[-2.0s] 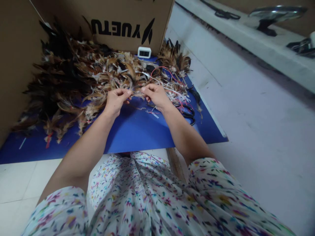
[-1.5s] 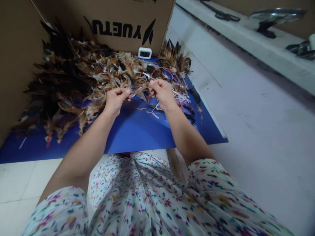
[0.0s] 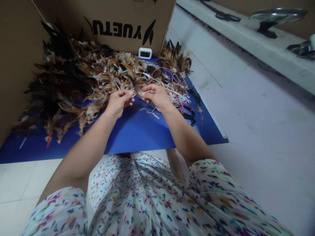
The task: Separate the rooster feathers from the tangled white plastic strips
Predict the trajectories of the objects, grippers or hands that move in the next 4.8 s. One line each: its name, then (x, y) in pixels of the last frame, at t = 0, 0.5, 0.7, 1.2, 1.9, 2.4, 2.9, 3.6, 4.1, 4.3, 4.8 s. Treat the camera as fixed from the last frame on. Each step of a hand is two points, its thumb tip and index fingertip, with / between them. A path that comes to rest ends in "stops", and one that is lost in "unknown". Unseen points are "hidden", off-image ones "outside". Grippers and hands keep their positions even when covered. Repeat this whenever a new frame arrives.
brown and black rooster feather bunch: (134, 82) (134, 82) (132, 81) (127, 79) (133, 82) (131, 82) (120, 76) (96, 65) (102, 65) (118, 71) (129, 75)
left hand: (136, 92)/(132, 94) (137, 93)/(133, 97) (135, 93)/(132, 96) (131, 90)/(128, 93) (131, 95)/(130, 97) (127, 94)/(127, 96) (121, 89)/(121, 92) (103, 73)/(105, 79) (109, 74)/(109, 79) (124, 81)/(121, 86) (132, 86)/(129, 91)
right hand: (139, 95)/(142, 91) (138, 96)/(142, 93) (143, 91)/(146, 89) (147, 90)/(149, 88) (156, 81)/(157, 81) (161, 77)/(162, 78) (168, 78)/(168, 79) (159, 88)/(156, 87) (147, 94)/(148, 87) (142, 95)/(144, 89) (139, 98)/(141, 94)

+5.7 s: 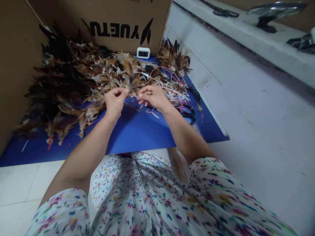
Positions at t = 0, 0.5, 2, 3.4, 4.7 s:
brown and black rooster feather bunch: (130, 78) (118, 75) (128, 77) (131, 79) (135, 82)
left hand: (128, 89)/(127, 92) (121, 86)/(120, 89) (130, 88)/(127, 92) (132, 91)/(128, 95) (139, 93)/(134, 97)
right hand: (136, 96)/(139, 95) (141, 93)/(142, 92) (136, 98)/(139, 98) (142, 98)/(144, 99) (135, 89)/(139, 91)

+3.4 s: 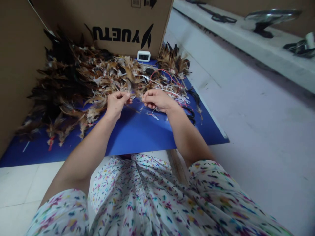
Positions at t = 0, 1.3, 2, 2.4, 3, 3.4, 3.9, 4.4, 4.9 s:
brown and black rooster feather bunch: (132, 81) (136, 85) (135, 85) (135, 85) (129, 79) (124, 77) (114, 72) (118, 75) (127, 81)
thin wispy brown feather: hidden hidden hidden hidden hidden hidden (134, 107) (131, 102) (136, 97)
left hand: (132, 93)/(129, 97) (139, 95)/(135, 99) (139, 95)/(134, 100) (139, 95)/(133, 99) (133, 89)/(128, 95) (130, 86)/(126, 92) (121, 81)/(119, 87) (124, 83)/(121, 90) (130, 93)/(126, 96)
right hand: (142, 100)/(144, 101) (135, 91)/(139, 94) (134, 91)/(138, 95) (134, 91)/(138, 95) (135, 105)/(131, 95) (141, 93)/(140, 97) (137, 109)/(137, 110) (140, 102)/(139, 104) (143, 96)/(143, 98)

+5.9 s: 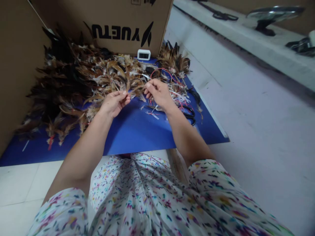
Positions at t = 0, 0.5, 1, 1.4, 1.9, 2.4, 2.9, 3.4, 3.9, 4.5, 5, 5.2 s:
brown and black rooster feather bunch: (125, 81) (133, 85) (133, 85) (135, 85) (135, 86) (135, 86) (135, 86) (135, 86) (136, 86) (120, 74) (122, 76) (123, 77)
left hand: (128, 93)/(127, 95) (134, 97)/(133, 99) (135, 97)/(133, 99) (136, 98)/(134, 100) (137, 99)/(135, 100) (136, 99)/(136, 101) (137, 99)/(136, 102) (137, 100)/(135, 102) (137, 99)/(135, 101) (128, 84)/(124, 90) (129, 86)/(126, 92) (129, 87)/(126, 92)
right hand: (143, 86)/(144, 90) (132, 96)/(134, 98) (139, 87)/(139, 89) (137, 89)/(138, 91) (136, 92)/(137, 94) (136, 93)/(138, 96) (136, 95)/(138, 96) (136, 95)/(137, 97) (135, 94)/(138, 96) (145, 96)/(144, 97) (145, 98)/(145, 100) (145, 94)/(145, 96)

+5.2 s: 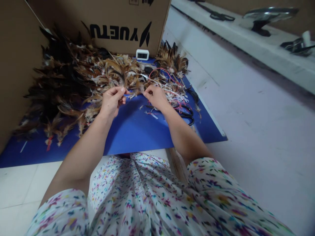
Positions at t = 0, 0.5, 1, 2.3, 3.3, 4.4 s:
brown and black rooster feather bunch: (122, 77) (126, 80) (113, 77) (97, 75) (116, 78) (125, 80)
left hand: (127, 87)/(125, 92) (132, 92)/(128, 95) (121, 86)/(119, 91) (104, 80)/(104, 86) (124, 85)/(120, 90) (132, 89)/(128, 94)
right hand: (144, 94)/(144, 96) (136, 101)/(139, 103) (142, 87)/(146, 91) unknown

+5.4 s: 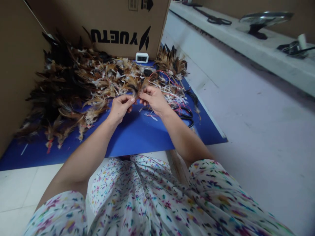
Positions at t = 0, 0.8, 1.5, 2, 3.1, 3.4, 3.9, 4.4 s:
right hand: (133, 92)/(140, 96) (135, 95)/(139, 96) (136, 95)/(139, 96) (135, 95)/(140, 96) (135, 97)/(138, 98) (133, 95)/(139, 98) (134, 93)/(140, 96) (156, 114)/(155, 112)

